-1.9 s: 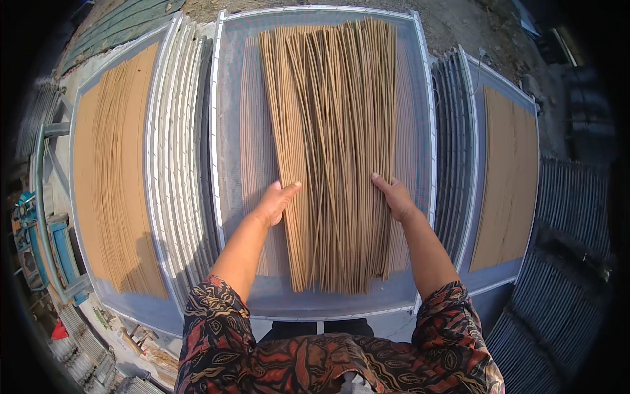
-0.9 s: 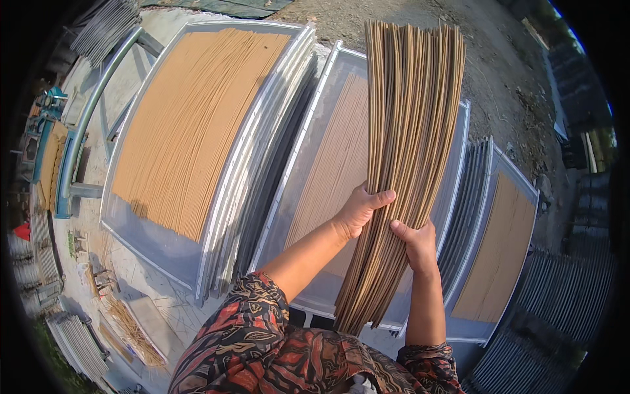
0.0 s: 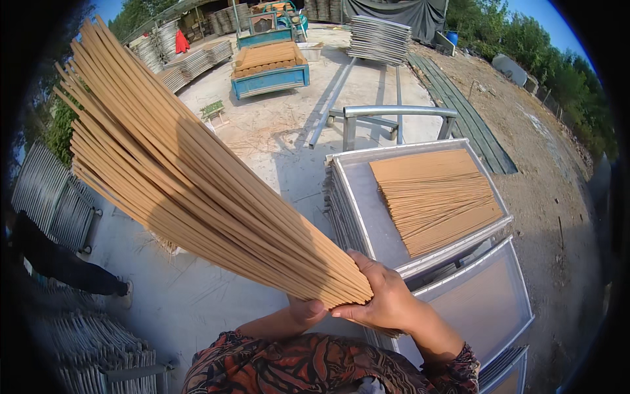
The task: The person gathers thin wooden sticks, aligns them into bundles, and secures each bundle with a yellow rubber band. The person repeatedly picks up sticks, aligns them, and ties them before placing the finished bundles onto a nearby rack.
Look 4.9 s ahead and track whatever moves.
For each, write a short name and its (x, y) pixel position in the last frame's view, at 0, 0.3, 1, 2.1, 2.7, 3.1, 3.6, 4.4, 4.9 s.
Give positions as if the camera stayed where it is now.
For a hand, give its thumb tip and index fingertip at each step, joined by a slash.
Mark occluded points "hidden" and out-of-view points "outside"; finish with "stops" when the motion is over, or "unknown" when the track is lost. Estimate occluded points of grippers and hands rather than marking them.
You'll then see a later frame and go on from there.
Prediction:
bundle of thin wooden sticks: (231, 212) (157, 219) (176, 108) (216, 50) (236, 42) (237, 44) (234, 60) (236, 100) (234, 101)
left hand: (314, 305)/(327, 253) (193, 253)/(210, 209) unknown
right hand: (336, 318)/(354, 251) (213, 252)/(206, 189) (200, 119)/(187, 92) (224, 49)/(223, 40) (236, 47)/(245, 38) (233, 50)/(243, 44) (226, 64)/(234, 60) (231, 100)/(236, 104) (229, 101)/(232, 104)

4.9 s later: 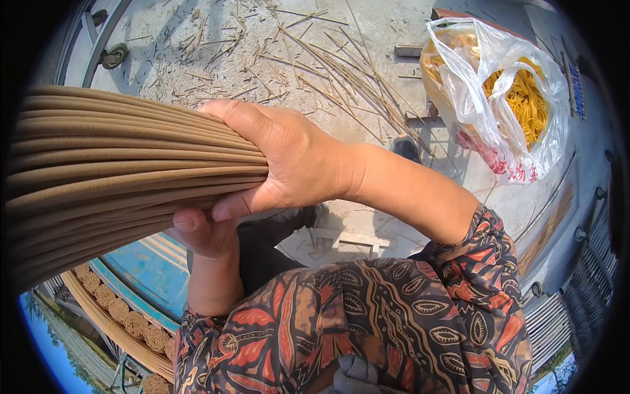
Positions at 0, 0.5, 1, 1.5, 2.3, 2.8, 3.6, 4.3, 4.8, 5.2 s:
bundle of thin wooden sticks: (182, 158) (197, 282) (278, 252) (445, 286) (366, 342) (342, 319) (360, 300) (378, 323) (379, 337) (380, 361)
left hand: (163, 220)/(169, 132) (253, 324)/(205, 269) (318, 295)/(299, 233) (404, 320)/(418, 269) (358, 359)/(370, 332) (357, 349)/(349, 304) (348, 342)/(269, 299) (366, 347)/(336, 393) (373, 368)/outside (379, 370)/outside
right hand: (227, 212)/(201, 112) (260, 299)/(226, 236) (304, 292)/(296, 225) (380, 300)/(401, 281) (349, 339)/(391, 336) (337, 321)/(345, 317) (342, 299)/(365, 258) (359, 309)/(370, 255) (362, 322)/(354, 280) (364, 331)/(356, 303)

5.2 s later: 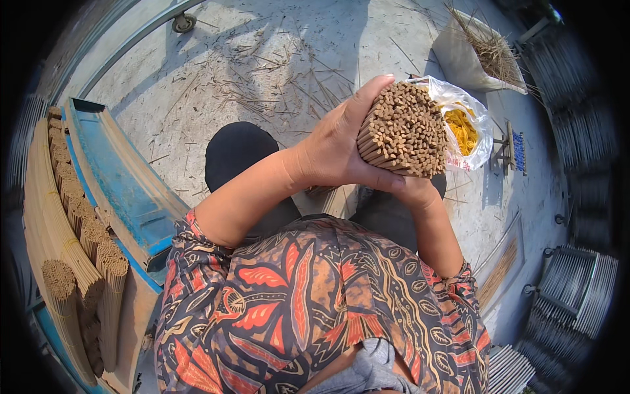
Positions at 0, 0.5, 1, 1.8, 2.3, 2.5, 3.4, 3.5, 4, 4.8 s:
bundle of thin wooden sticks: (398, 134) (403, 139) (407, 157) (408, 202) (411, 224) (406, 224) (408, 227) (410, 225) (415, 216) (392, 192)
left hand: (392, 190)/(393, 75) (397, 192)/(403, 86) (404, 215)/(424, 100) (401, 250)/(448, 159) (400, 171)/(406, 130) (312, 191)/(311, 186) (345, 143)/(333, 138) (378, 168)/(372, 111) (383, 251)/(436, 179) (366, 231)/(383, 135)
right hand: (370, 184)/(373, 134) (375, 179)/(375, 138) (387, 191)/(373, 147) (458, 195)/(421, 165) (481, 215)/(441, 192) (480, 214)/(441, 193) (474, 220)/(439, 199) (474, 216)/(439, 198) (471, 196)/(438, 175) (386, 195)/(381, 163)

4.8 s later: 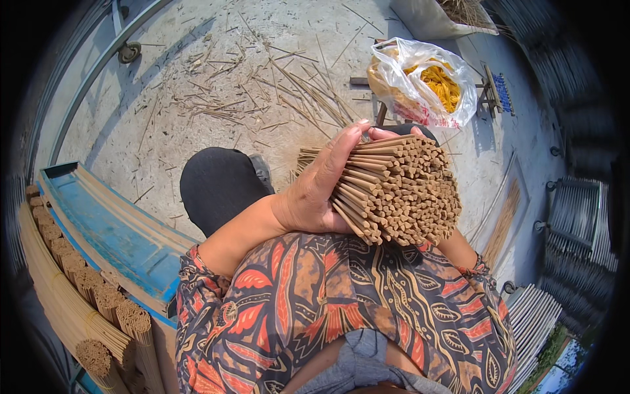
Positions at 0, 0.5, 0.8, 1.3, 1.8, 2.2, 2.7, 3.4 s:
bundle of thin wooden sticks: (386, 185) (388, 126) (399, 113) (371, 122) (366, 97) (363, 96) (350, 103) (360, 117)
left hand: (367, 229)/(363, 128) (369, 193)/(364, 86) (397, 182)/(376, 77) (367, 188)/(334, 78) (355, 156)/(360, 88) (375, 158)/(368, 94) (363, 156)/(358, 110) (364, 183)/(355, 111)
right hand: (381, 190)/(367, 154) (356, 183)/(354, 146) (365, 177)/(364, 121) (366, 183)/(372, 77) (346, 157)/(352, 95) (342, 166)/(379, 56) (340, 166)/(365, 69) (357, 185)/(378, 68)

